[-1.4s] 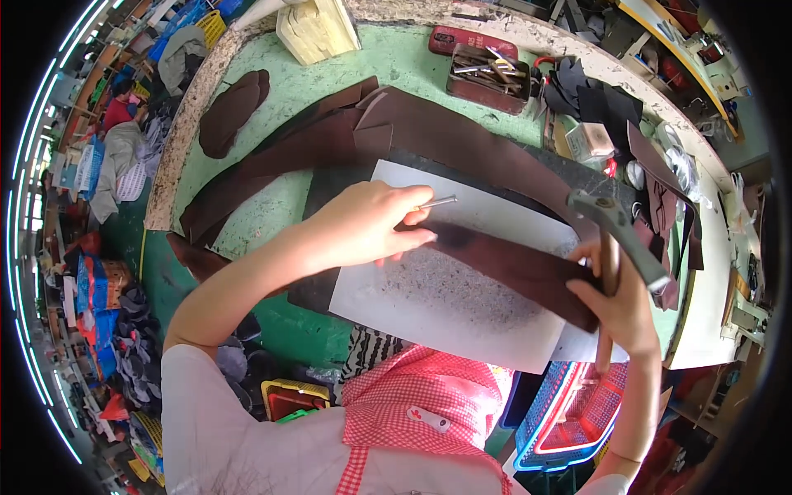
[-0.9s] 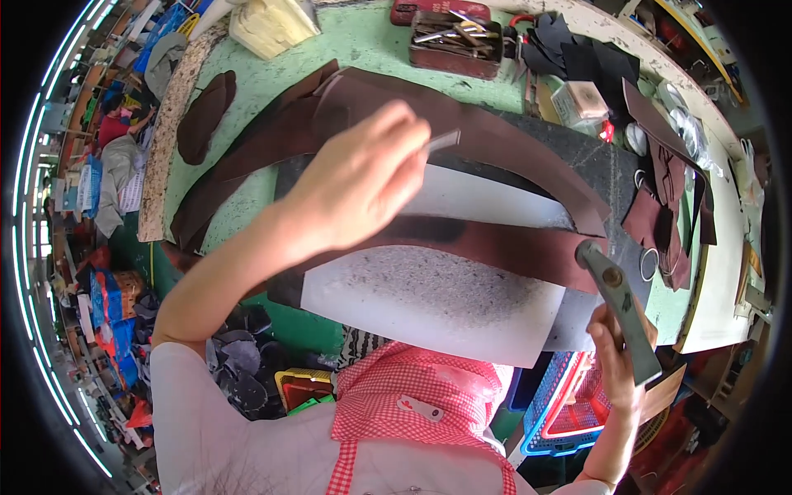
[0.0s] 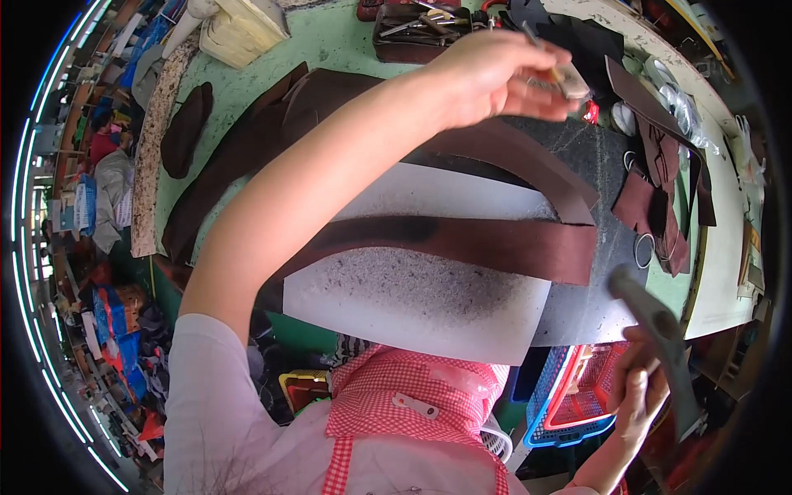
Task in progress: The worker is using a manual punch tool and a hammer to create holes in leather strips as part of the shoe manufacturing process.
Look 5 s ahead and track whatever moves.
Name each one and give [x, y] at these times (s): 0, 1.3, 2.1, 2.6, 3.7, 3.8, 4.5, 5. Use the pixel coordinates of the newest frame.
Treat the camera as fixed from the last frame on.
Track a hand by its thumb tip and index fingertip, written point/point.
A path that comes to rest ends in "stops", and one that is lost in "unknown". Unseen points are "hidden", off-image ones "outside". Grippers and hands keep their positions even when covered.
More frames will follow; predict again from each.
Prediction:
claw hammer: [658, 337] [665, 292] [691, 297] [700, 325] [654, 282] [701, 288] [681, 276] [691, 295]
metal hole punch: [540, 47] [531, 228] [526, 227] [533, 252] [503, 219] [501, 219] [490, 214] [500, 239]
left hand: [551, 54]/[565, 66] [521, 253]/[523, 246] [513, 249]/[521, 243] [513, 265]/[518, 251] [489, 253]/[500, 240] [491, 246]/[499, 237] [482, 238]/[490, 231] [476, 260]/[484, 253]
right hand: [635, 372]/[633, 335] [645, 348]/[633, 313] [657, 371]/[638, 337] [619, 389]/[600, 389] [643, 334]/[620, 298] [651, 355]/[631, 346] [657, 372]/[634, 339] [642, 382]/[619, 344]

